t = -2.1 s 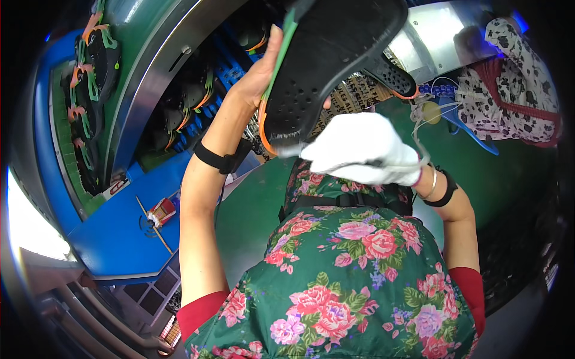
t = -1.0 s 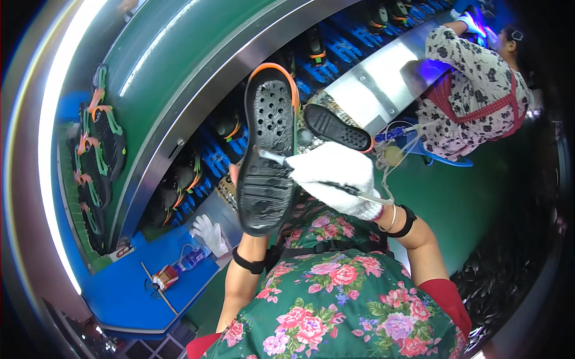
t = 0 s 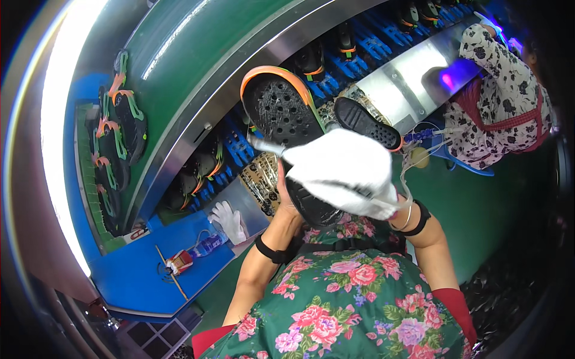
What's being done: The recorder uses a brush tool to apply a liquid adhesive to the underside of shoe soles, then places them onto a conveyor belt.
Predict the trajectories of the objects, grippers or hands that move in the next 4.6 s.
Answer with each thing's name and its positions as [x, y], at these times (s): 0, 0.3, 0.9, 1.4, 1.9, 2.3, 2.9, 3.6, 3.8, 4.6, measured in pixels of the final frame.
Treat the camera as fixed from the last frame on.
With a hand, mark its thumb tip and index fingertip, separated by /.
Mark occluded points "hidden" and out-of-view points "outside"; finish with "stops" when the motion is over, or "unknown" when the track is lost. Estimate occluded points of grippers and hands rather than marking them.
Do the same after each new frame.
glue brush with feed tube: [301, 160] [302, 165] [306, 182] [330, 173] [328, 204] [332, 203] [342, 136] [350, 143] [358, 156] [437, 103]
black sole with orange-green trim: [292, 144] [278, 133] [255, 117] [247, 122] [273, 107] [308, 110] [305, 118] [178, 70] [179, 61] [179, 61]
left hand: [268, 160]/[308, 142] [258, 149]/[307, 127] [243, 132]/[297, 101] [236, 134]/[281, 95] [230, 122]/[319, 105] [262, 100]/[322, 102] [273, 116]/[315, 108] [155, 97]/[199, 69] [164, 93]/[185, 69] outside
right hand: [315, 181]/[297, 172] [312, 181]/[299, 172] [306, 200]/[295, 190] [332, 184]/[330, 179] [332, 222]/[322, 217] [342, 224]/[325, 220] [340, 141]/[335, 133] [351, 145]/[345, 136] [355, 158]/[350, 148] [436, 107]/[433, 97]

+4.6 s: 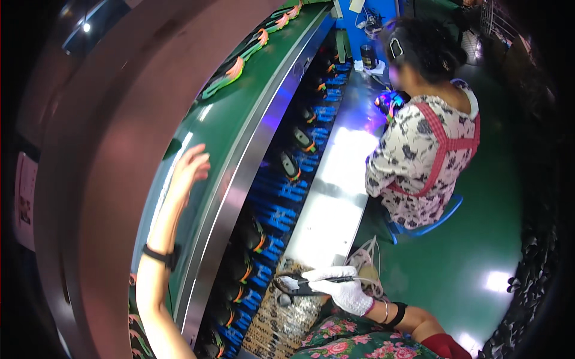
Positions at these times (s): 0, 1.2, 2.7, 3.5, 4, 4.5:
glue brush with feed tube: [314, 282] [328, 210] [283, 294] [253, 324] [236, 316] [233, 313]
black sole with orange-green trim: [222, 79] [259, 46] [173, 235] [259, 326] [249, 326] [255, 321]
left hand: [205, 156]/[202, 146] [265, 38]/[258, 40] [175, 230]/[174, 237] [266, 329]/[270, 311] [235, 326]/[249, 300] [240, 326]/[259, 299]
right hand: [314, 286]/[308, 280] [325, 211]/[322, 208] [286, 293]/[280, 288] [257, 327]/[247, 320] [245, 319]/[233, 318] [251, 328]/[233, 325]

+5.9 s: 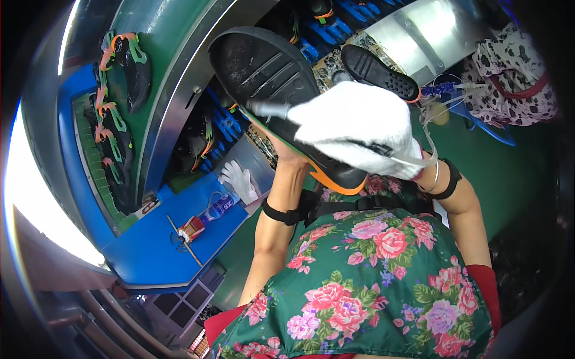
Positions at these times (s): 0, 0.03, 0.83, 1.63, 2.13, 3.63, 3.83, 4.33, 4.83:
glue brush with feed tube: [310, 121] [312, 117] [314, 151] [332, 133] [338, 132] [363, 139] [369, 144] [360, 142] [355, 163]
black sole with orange-green trim: [286, 109] [285, 110] [256, 93] [245, 86] [236, 78] [256, 67] [259, 66] [283, 63] [313, 71]
left hand: [247, 117]/[288, 87] [245, 117]/[285, 88] [209, 119]/[285, 72] [194, 114]/[276, 68] [187, 117]/[271, 62] [191, 107]/[277, 40] [194, 106]/[285, 44] [201, 80]/[302, 42] [240, 46]/[333, 41]
right hand: [325, 146]/[303, 135] [328, 141]/[308, 128] [322, 172]/[304, 165] [339, 153]/[327, 141] [340, 143]/[336, 134] [367, 153]/[360, 142] [371, 152]/[369, 145] [359, 160]/[350, 152] [361, 175]/[349, 172]

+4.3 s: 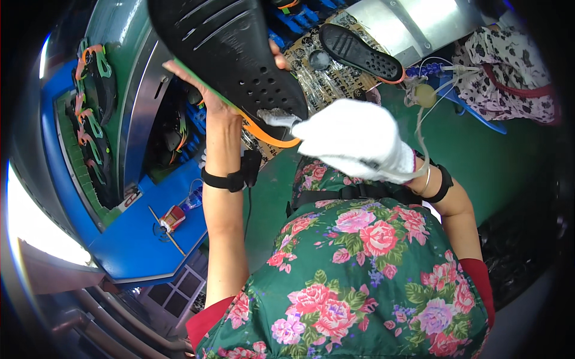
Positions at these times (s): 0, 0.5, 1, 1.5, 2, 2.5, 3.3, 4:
glue brush with feed tube: [316, 135] [312, 157] [307, 135] [319, 82] [297, 82] [254, 54] [279, 88] [296, 114]
black sole with orange-green trim: [234, 54] [264, 59] [280, 59] [277, 77] [257, 71] [288, 61] [239, 61] [221, 68]
left hand: [155, 82]/[252, 30] [189, 42]/[288, 24] [225, 24]/[296, 39] [282, 78]/[309, 70] [218, 100]/[288, 47] [270, 82]/[316, 68] [219, 83]/[274, 47] [200, 85]/[264, 33]
right hand: [317, 154]/[304, 147] [319, 169]/[304, 167] [312, 150]/[301, 147] [329, 91]/[314, 85] [315, 108]/[297, 97] [279, 103]/[240, 82] [293, 110]/[277, 95] [311, 134]/[293, 128]

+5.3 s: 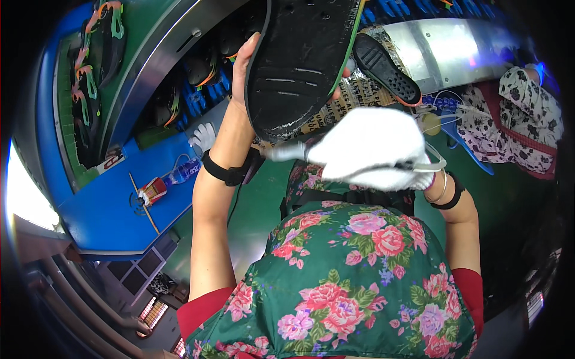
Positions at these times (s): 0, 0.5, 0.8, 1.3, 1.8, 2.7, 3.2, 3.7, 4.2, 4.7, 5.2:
glue brush with feed tube: [328, 159] [361, 44] [343, 100] [373, 87] [384, 98] [353, 65] [346, 38] [346, 35] [318, 76] [327, 74] [331, 93]
black sole with orange-green trim: [301, 54] [304, 53] [244, 58] [134, 2] [124, 8] stops
black sole with orange-green trim: hidden hidden hidden hidden hidden [268, 52] [322, 75] [319, 65] [322, 50] [296, 63] [321, 42]
left hand: [243, 28]/[328, 36] [265, 54]/[326, 48] [192, 110]/[296, 71] [123, 63]/[161, 16] outside [265, 66]/[284, 58] [252, 76]/[307, 45] [258, 80]/[314, 55] [265, 71]/[324, 60] [260, 73]/[304, 62] [261, 64]/[339, 67]
right hand: [342, 175]/[326, 168] [355, 56]/[342, 42] [364, 123]/[356, 107] [376, 94]/[371, 75] [391, 103]/[387, 89] [373, 78]/[356, 51] [354, 62]/[344, 39] [333, 89]/[315, 56] [314, 109]/[297, 88] [333, 104]/[319, 83] [324, 124]/[309, 103]

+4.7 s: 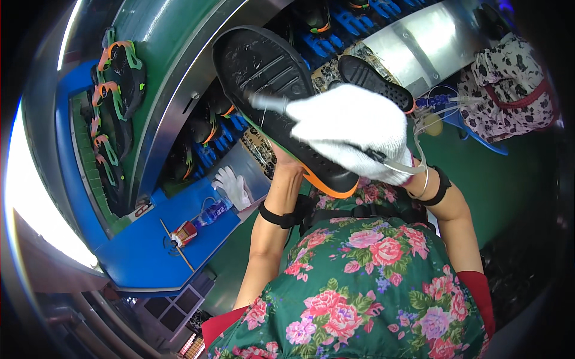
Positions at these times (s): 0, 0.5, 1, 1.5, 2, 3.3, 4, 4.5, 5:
glue brush with feed tube: [305, 117] [316, 130] [326, 140] [323, 151] [336, 142] [331, 161] [353, 159] [346, 153] [343, 161]
black sole with orange-green trim: [283, 109] [291, 95] [284, 93] [284, 79] [290, 70] [280, 75] [298, 86] [291, 85] [282, 76]
left hand: [261, 118]/[298, 99] [259, 112]/[325, 99] [241, 109]/[305, 90] [213, 110]/[291, 74] [205, 115]/[282, 68] [197, 121]/[273, 66] [211, 103]/[281, 73] [231, 99]/[284, 76] [258, 83]/[292, 82]
right hand: [316, 140]/[299, 127] [317, 157]/[297, 143] [332, 157]/[319, 146] [329, 169]/[316, 161] [339, 158]/[331, 146] [332, 179]/[321, 173] [353, 168]/[350, 158] [350, 170]/[342, 161] [344, 176]/[336, 167]

